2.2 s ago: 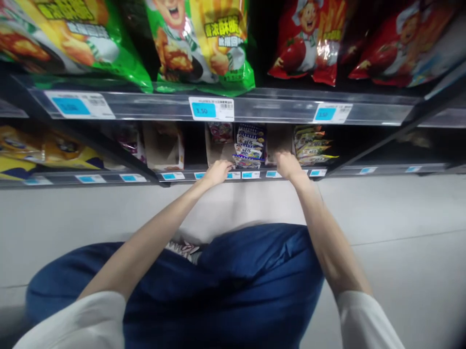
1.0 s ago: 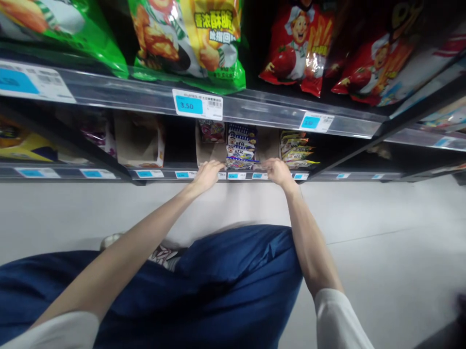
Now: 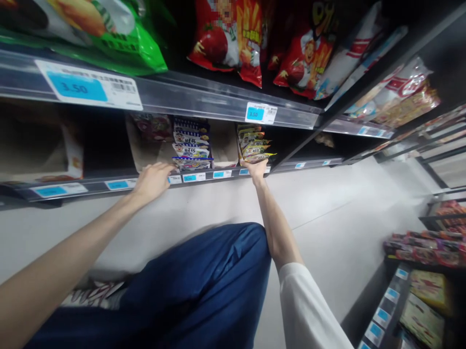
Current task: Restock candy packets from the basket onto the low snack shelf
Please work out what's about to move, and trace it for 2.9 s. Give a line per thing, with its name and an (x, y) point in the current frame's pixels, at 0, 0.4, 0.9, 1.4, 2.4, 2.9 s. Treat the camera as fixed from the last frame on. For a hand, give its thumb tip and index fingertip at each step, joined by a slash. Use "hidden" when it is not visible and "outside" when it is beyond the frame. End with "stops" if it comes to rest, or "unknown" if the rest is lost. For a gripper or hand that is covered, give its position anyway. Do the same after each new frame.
right hand: (244, 161)/(263, 155) (237, 163)/(256, 158) (237, 165)/(257, 159) (238, 165)/(257, 159) (167, 235)/(175, 228) (128, 298)/(134, 284)

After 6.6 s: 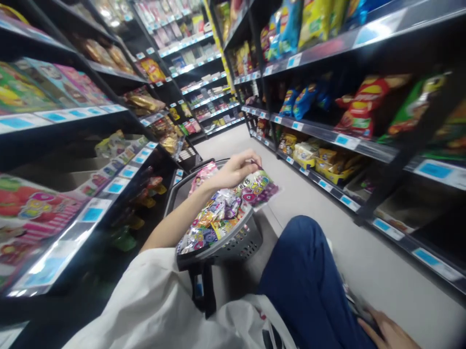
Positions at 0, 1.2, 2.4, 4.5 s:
purple grape candy packet: (258, 189) (457, 290) (409, 246) (352, 172)
left hand: (259, 168)/(260, 169) (447, 276)/(440, 280) (423, 250)/(418, 257) (339, 165)/(341, 163)
right hand: (359, 314)/(354, 304) (422, 302)/(426, 303) (402, 293)/(391, 290) (393, 291)/(389, 298)

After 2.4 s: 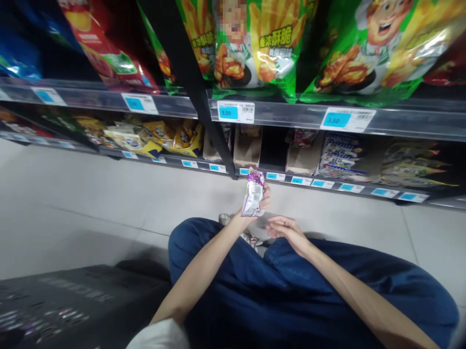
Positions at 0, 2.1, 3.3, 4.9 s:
purple grape candy packet: (253, 193) (196, 138) (220, 131) (216, 137)
left hand: (263, 183)/(264, 188) (170, 137)/(173, 132) (223, 159)/(226, 144) (210, 175)/(214, 174)

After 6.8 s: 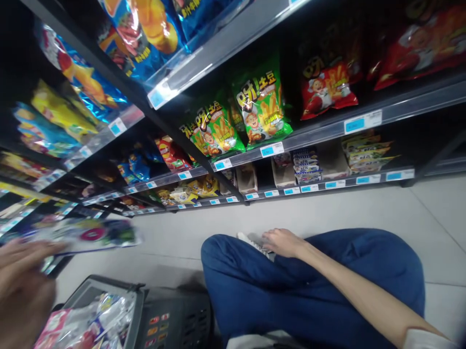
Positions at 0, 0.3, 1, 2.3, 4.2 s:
blue and white blueberry candy packet: hidden (249, 232) (271, 209) (267, 204) (268, 213)
right hand: (265, 246)/(264, 240) (268, 211)/(253, 220) (277, 199)/(270, 212) (260, 224)/(266, 219) (268, 217)/(264, 213)

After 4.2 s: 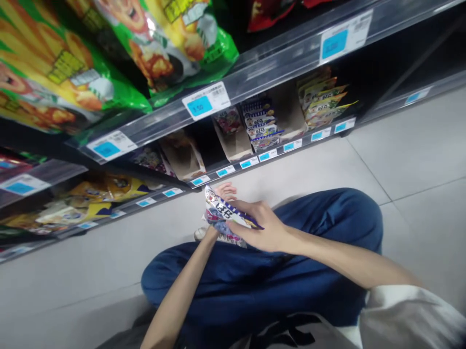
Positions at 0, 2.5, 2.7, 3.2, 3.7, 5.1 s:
blue and white blueberry candy packet: (229, 215) (263, 143) (265, 143) (263, 139) (264, 140) (260, 141)
right hand: (230, 225)/(222, 218) (270, 143)/(257, 142) (274, 139)/(262, 137) (275, 137)/(264, 136) (273, 141)/(265, 139) (263, 145)/(257, 142)

